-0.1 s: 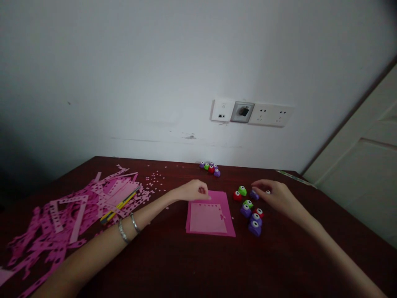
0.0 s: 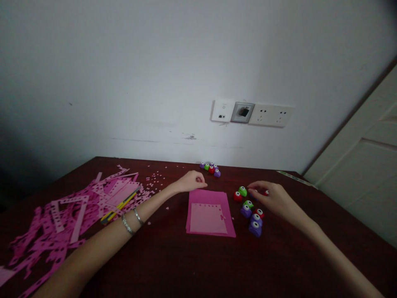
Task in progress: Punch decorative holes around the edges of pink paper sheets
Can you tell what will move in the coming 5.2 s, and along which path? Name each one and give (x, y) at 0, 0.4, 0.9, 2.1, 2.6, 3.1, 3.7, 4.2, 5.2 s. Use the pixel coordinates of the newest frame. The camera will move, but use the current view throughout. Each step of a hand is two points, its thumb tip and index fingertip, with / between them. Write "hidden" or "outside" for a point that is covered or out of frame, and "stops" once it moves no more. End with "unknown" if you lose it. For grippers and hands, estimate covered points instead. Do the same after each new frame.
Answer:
purple craft punch: (202, 166) (203, 165) (203, 165) (206, 206) (213, 223) (232, 219) stops
left hand: (206, 185)/(203, 186) (203, 168)/(200, 168) (204, 169)/(201, 168) (200, 211)/(206, 205) (206, 228)/(211, 221) (206, 215)/(209, 210) (200, 226)/(200, 213) (197, 210)/(195, 202) (199, 203)/(197, 205)
right hand: (251, 190)/(247, 190) (239, 199)/(234, 202) (240, 198)/(236, 202) (229, 207)/(224, 206) (220, 231)/(214, 217) (236, 226)/(234, 220) (235, 227)/(233, 221) (237, 226)/(232, 221) (237, 225)/(233, 221)

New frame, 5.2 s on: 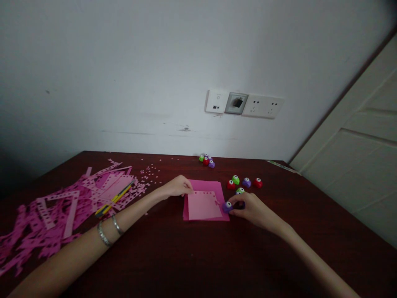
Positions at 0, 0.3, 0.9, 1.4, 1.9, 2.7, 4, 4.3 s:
purple craft punch: (227, 207) (227, 205) (225, 206) (222, 210) stops
left hand: (194, 193)/(192, 195) (194, 192)/(192, 193) (194, 192)/(192, 194) (195, 194)/(193, 195) (197, 196)/(193, 190) (205, 214)/(203, 202) (223, 214)/(215, 214) (224, 215)/(215, 214)
right hand: (231, 210)/(226, 207) (230, 208)/(226, 204) (228, 209)/(224, 205) (227, 213)/(221, 209) (226, 215)/(220, 210) (226, 216)/(221, 210) (218, 212)/(229, 217) (222, 214)/(229, 219)

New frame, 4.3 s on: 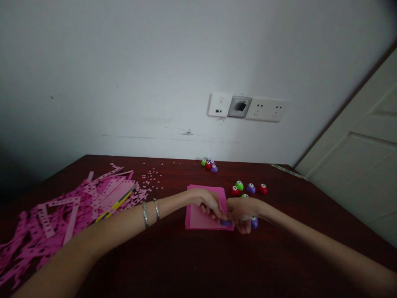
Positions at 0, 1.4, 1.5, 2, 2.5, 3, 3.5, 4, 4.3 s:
purple craft punch: (226, 222) (240, 211) (241, 210) (267, 216) (270, 220) stops
left hand: (228, 224)/(219, 222) (202, 220)/(198, 212) (203, 220)/(198, 213) (203, 220)/(198, 213) (215, 204)/(213, 197) (221, 212)/(217, 206) (214, 195)/(214, 195) (203, 193)/(206, 193) (209, 205)/(214, 205)

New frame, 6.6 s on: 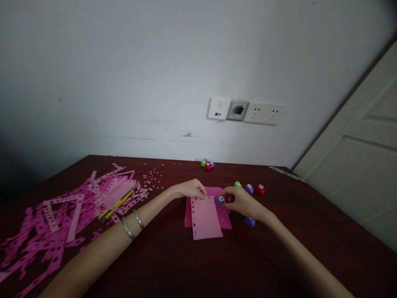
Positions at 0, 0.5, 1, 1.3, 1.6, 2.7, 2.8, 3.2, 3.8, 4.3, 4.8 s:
purple craft punch: (220, 201) (225, 196) (221, 200) (221, 201) (220, 202) (216, 206) stops
left hand: (206, 200)/(207, 200) (207, 199)/(208, 197) (208, 200)/(209, 199) (207, 200)/(208, 200) (207, 201)/(208, 200) (211, 203)/(208, 202) (211, 205)/(206, 199) (203, 217)/(200, 211) (211, 198)/(200, 202) (219, 207)/(209, 210) (217, 208)/(210, 210)
right hand: (224, 204)/(219, 199) (227, 200)/(224, 196) (225, 204)/(221, 200) (225, 206)/(221, 200) (224, 207)/(221, 203) (222, 210)/(218, 205) (221, 211)/(217, 206) (219, 210)/(216, 206) (216, 202)/(222, 208) (212, 205)/(221, 214) (208, 208)/(219, 212)

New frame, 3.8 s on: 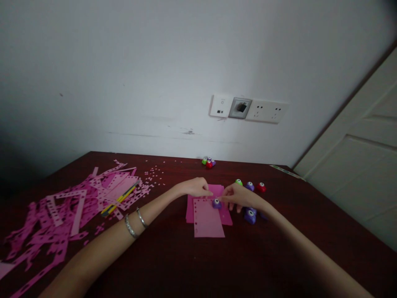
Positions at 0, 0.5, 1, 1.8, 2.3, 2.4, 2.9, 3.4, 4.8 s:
purple craft punch: (216, 204) (216, 204) (217, 205) (217, 203) (247, 182) (261, 188) (267, 203) stops
green craft punch: (204, 161) (204, 161) (204, 161) (204, 161) (204, 161) (204, 161) (204, 161) (205, 161) (207, 173)
left hand: (213, 195)/(202, 198) (220, 204)/(210, 206) (218, 205)/(211, 206) (207, 219)/(199, 210) (205, 218)/(199, 209) (205, 218)/(199, 209) (203, 179)/(203, 179) (204, 163)/(203, 165) (205, 177)/(203, 176)
right hand: (218, 198)/(223, 205) (213, 202)/(222, 211) (209, 205)/(220, 208) (220, 208)/(216, 204) (248, 186)/(246, 183) (260, 192)/(261, 190) (270, 203)/(268, 199) (264, 193)/(264, 194) (253, 192)/(251, 197)

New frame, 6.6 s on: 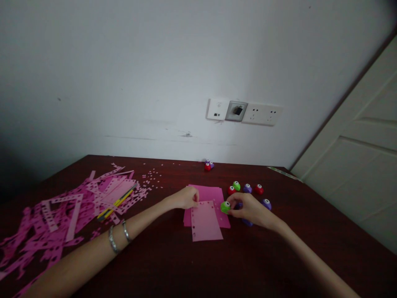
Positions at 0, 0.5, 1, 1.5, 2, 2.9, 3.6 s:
left hand: (197, 206)/(198, 205) (201, 199)/(200, 200) stops

